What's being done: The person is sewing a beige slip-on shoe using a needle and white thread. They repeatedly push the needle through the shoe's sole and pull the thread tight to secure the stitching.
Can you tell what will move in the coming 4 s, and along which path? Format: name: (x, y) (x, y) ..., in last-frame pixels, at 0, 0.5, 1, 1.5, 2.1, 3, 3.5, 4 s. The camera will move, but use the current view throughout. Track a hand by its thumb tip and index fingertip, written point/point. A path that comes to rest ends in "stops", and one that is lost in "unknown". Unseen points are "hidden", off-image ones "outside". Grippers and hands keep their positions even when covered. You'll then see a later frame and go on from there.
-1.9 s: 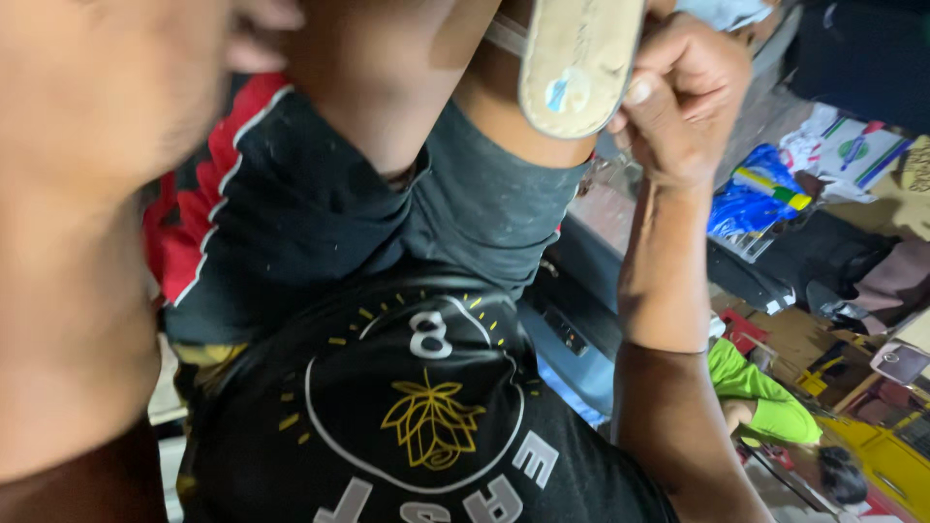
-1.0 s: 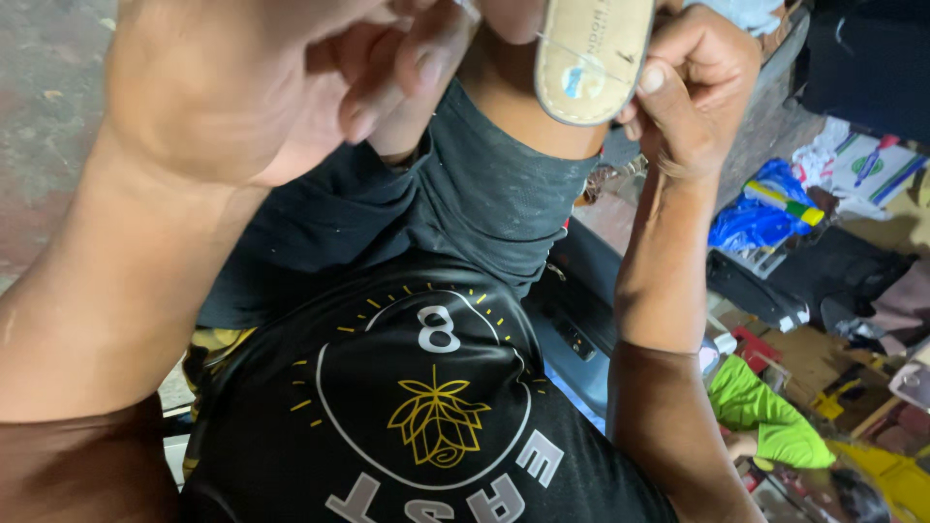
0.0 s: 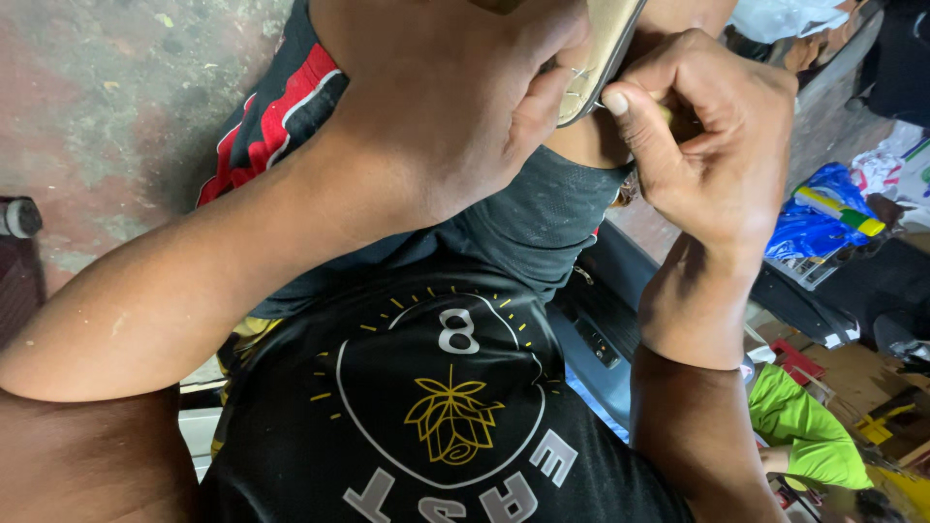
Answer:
beige slip-on shoe: (602, 41) (599, 42) (615, 34) (614, 30) outside outside outside (660, 54)
yellow-handled stitching needle: (661, 110) (617, 105) (653, 98) (695, 94) (678, 162) (650, 159) hidden hidden
white thread: (578, 80) (573, 93) (618, 100) (638, 88) (680, 93) (474, 4) (591, 54) (671, 80)
left hand: (559, 59)/(541, 67) (525, 95)/(511, 76) (567, 98)/(540, 53) (581, 119)/outside (662, 90)/(700, 82) (603, 161)/(761, 11) (583, 170)/outside (620, 172)/outside
right hand: (614, 88)/(637, 113) (612, 113)/(649, 124) (613, 125)/(692, 128) (708, 95)/(751, 142) (616, 164)/(666, 121) (607, 135)/(624, 119) (852, 105)/(835, 99) (625, 136)/(644, 91)

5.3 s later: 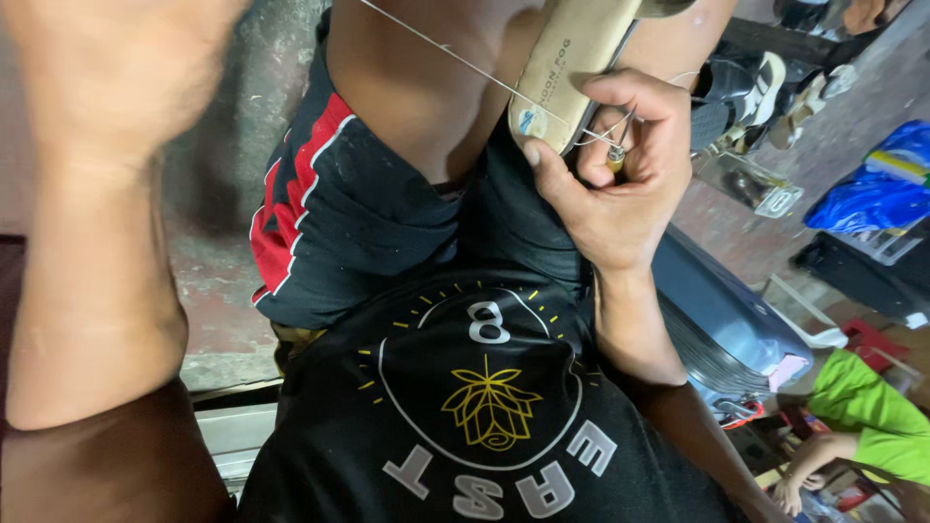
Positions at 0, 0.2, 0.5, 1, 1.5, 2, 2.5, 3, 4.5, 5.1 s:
beige slip-on shoe: (573, 61) (585, 48) (584, 60) (582, 65) (588, 73) (599, 70) (596, 79) (582, 73) (609, 44) (602, 76)
yellow-handled stitching needle: (616, 153) (626, 148) (639, 171) (635, 140) (659, 141) hidden hidden hidden (654, 119) (704, 120)
white thread: hidden hidden (604, 130) (596, 124) (611, 127) (602, 136) (617, 140) (608, 122) (667, 95) (626, 105)
right hand: (532, 145)/(600, 103) (537, 142)/(612, 90) (558, 207)/(666, 63) (525, 136)/(628, 51) (579, 145)/(629, 110) (739, 123)/(706, 128) (753, 90)/(712, 112) (736, 108)/(705, 82) (674, 146)/(647, 103) (659, 108)/(645, 96)

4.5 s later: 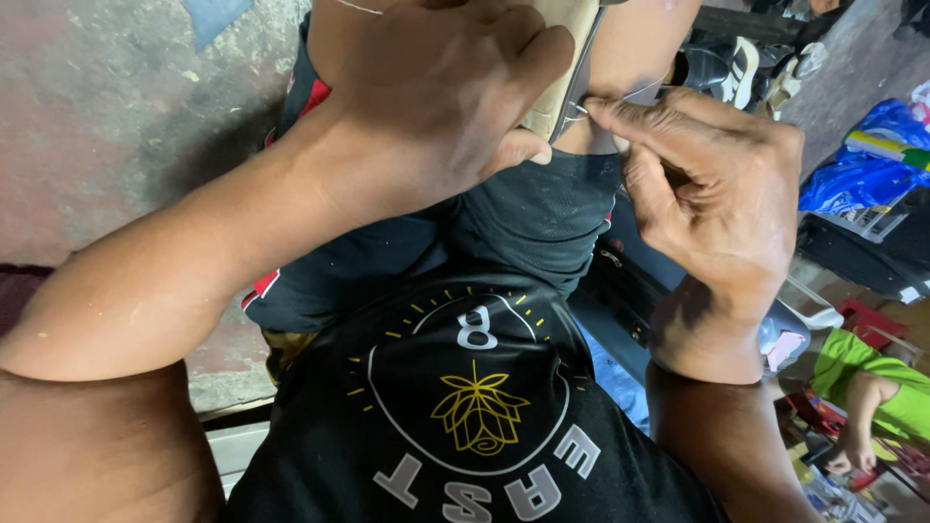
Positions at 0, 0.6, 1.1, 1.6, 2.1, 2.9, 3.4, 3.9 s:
beige slip-on shoe: (570, 51) (563, 81) (569, 87) (561, 89) (555, 87) (564, 82) (579, 74) (608, 68)
yellow-handled stitching needle: (618, 119) (667, 117) (658, 113) (644, 124) (631, 134) (643, 127) (640, 128) (650, 104)
white thread: (628, 96) (593, 108) (576, 128) (558, 133) (549, 132) (561, 132) (569, 137) (469, 79)
left hand: (532, 153)/(519, 79) (529, 149)/(525, 76) (548, 131)/(550, 71) (558, 112)/(563, 64) (562, 93)/(570, 57) (524, 75)/(540, 37) (525, 94)/(549, 33) (417, 123)/(362, 69)
right hand: (639, 143)/(609, 104) (624, 108)/(610, 98) (603, 105)/(621, 114) (590, 111)/(609, 118) (581, 114)/(599, 128) (596, 116)/(622, 120) (593, 114)/(620, 129) (645, 108)/(653, 105)

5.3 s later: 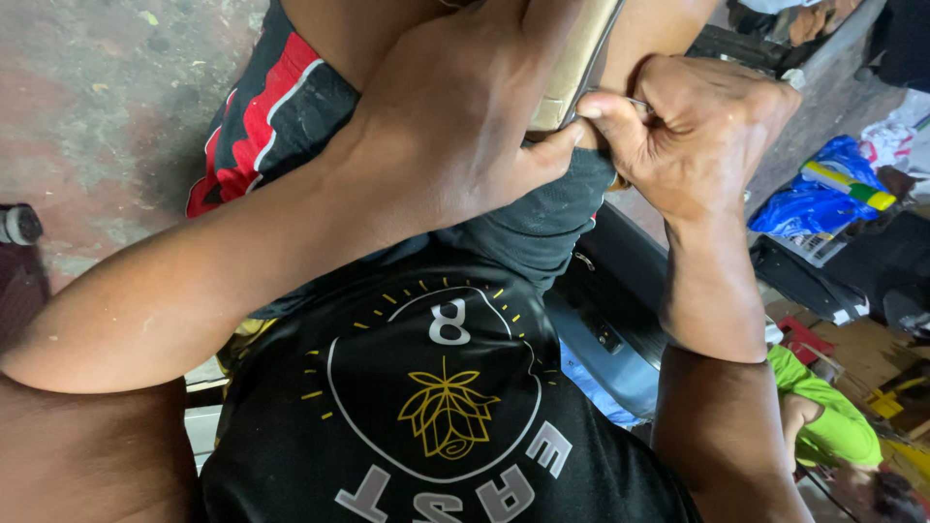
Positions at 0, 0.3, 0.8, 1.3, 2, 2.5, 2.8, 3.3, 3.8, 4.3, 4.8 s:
beige slip-on shoe: (581, 55) (580, 57) (584, 65) (581, 71) (595, 72) (596, 75) (589, 72) (585, 73) (581, 81) (570, 81) (560, 71)
yellow-handled stitching needle: (636, 108) (613, 101) (608, 107) (610, 110) (632, 108) (640, 108) (625, 109) (618, 114) (660, 122) (656, 116) (646, 110)
white thread: (559, 105) (583, 109) (588, 120) (589, 125) (575, 118) (577, 118) (571, 116) (563, 120) (562, 124) (541, 113) (516, 102)
left hand: (570, 133)/outside (564, 131)/outside (544, 103)/(567, 4) (531, 65)/(561, 15) (556, 70)/(567, 24) (565, 84)/(552, 48) (577, 87)/(547, 48) (562, 82)/(555, 40) (559, 82)/(554, 43) (516, 138)/(504, 68) (474, 45)/(470, 78)
right hand: (578, 103)/(662, 126) (616, 125)/(647, 126) (635, 115)/(623, 100) (645, 110)/(625, 100) (652, 106)/(643, 89) (667, 109)/(635, 94) (658, 103)/(636, 97) (641, 108)/(633, 112) (632, 117)/(630, 124) (624, 107)/(618, 108) (629, 109)/(618, 103)

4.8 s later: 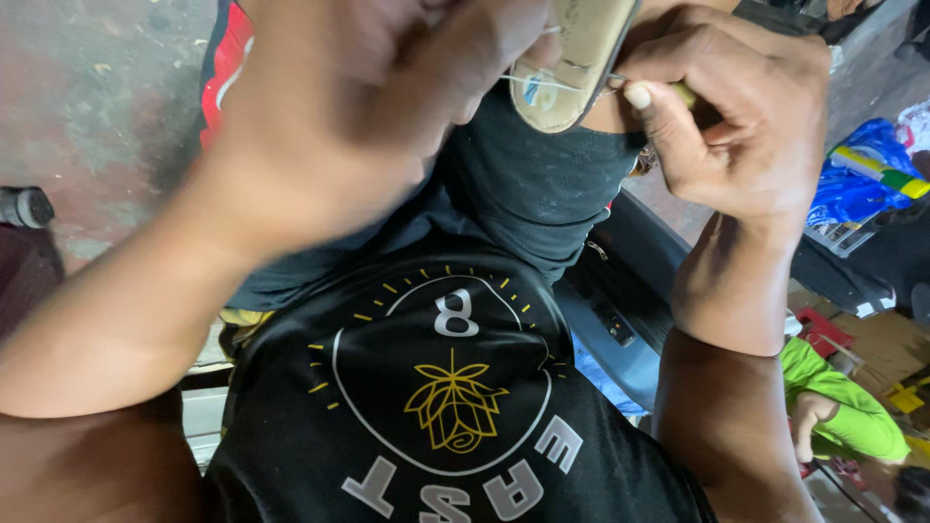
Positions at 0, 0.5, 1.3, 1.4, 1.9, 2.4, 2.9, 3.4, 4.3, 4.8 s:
beige slip-on shoe: (581, 51) (571, 41) (561, 26) (561, 29) (564, 22) (558, 42) (563, 41) (553, 35) (577, 45) (592, 52)
yellow-handled stitching needle: (671, 93) (599, 73) hidden hidden hidden (641, 55) (676, 44) (692, 78) (650, 109) (639, 146)
white thread: (538, 81) (548, 67) (429, 9) (427, 10) (436, 1) (595, 59) (623, 47) (648, 61) (645, 99) (581, 106)
left hand: (495, 18)/(488, 55) (535, 72)/outside (508, 88)/(518, 7) (506, 92)/(518, 13) (552, 120)/outside (553, 106)/outside (558, 109)/outside (584, 128)/(604, 15) (594, 101)/(619, 70) (572, 56)/(602, 26)
right hand: (653, 92)/(642, 86) (626, 79)/(621, 81) (600, 102)/(643, 100) (607, 101)/(652, 97) (594, 95)/(649, 104) (618, 87)/(683, 65) (704, 77)/(755, 97) (661, 98)/(749, 121) (651, 117)/(682, 108) (565, 134)/(604, 127)

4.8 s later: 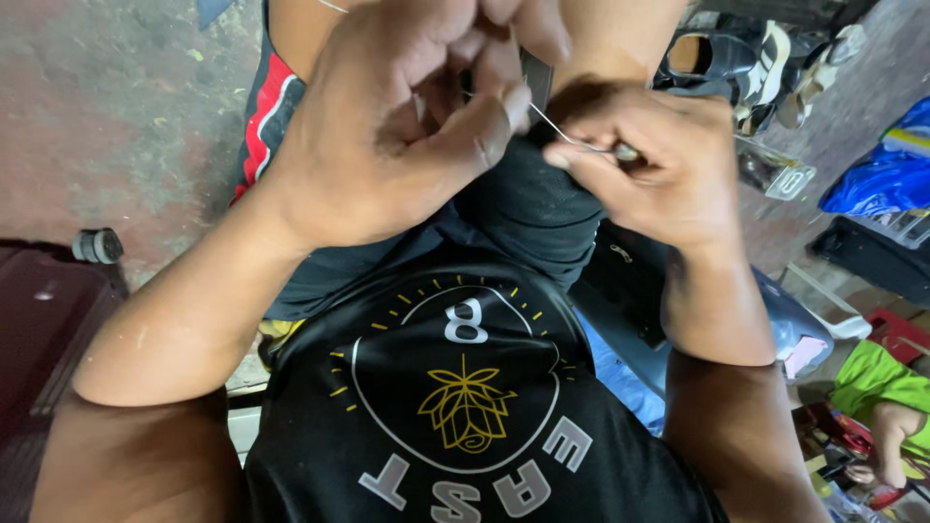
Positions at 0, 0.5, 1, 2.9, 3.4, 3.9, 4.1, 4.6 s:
beige slip-on shoe: (532, 76) (524, 96) (518, 111) (563, 54) (518, 55) (521, 58) (560, 64) (563, 62)
yellow-handled stitching needle: (616, 151) (605, 114) hidden (637, 121) (614, 116) (589, 110) (618, 120) (714, 103)
white thread: (546, 121) (373, 29) (527, 119) (504, 65) (544, 95) (550, 87) (549, 90) (604, 91)
left hand: (517, 80)/(535, 54) (532, 148)/(571, 5) (524, 165)/(537, 8) (369, 46)/(359, 40) (462, 94)/(461, 64) unknown
right hand: (546, 146)/(582, 136) (569, 110)/(587, 118) unknown

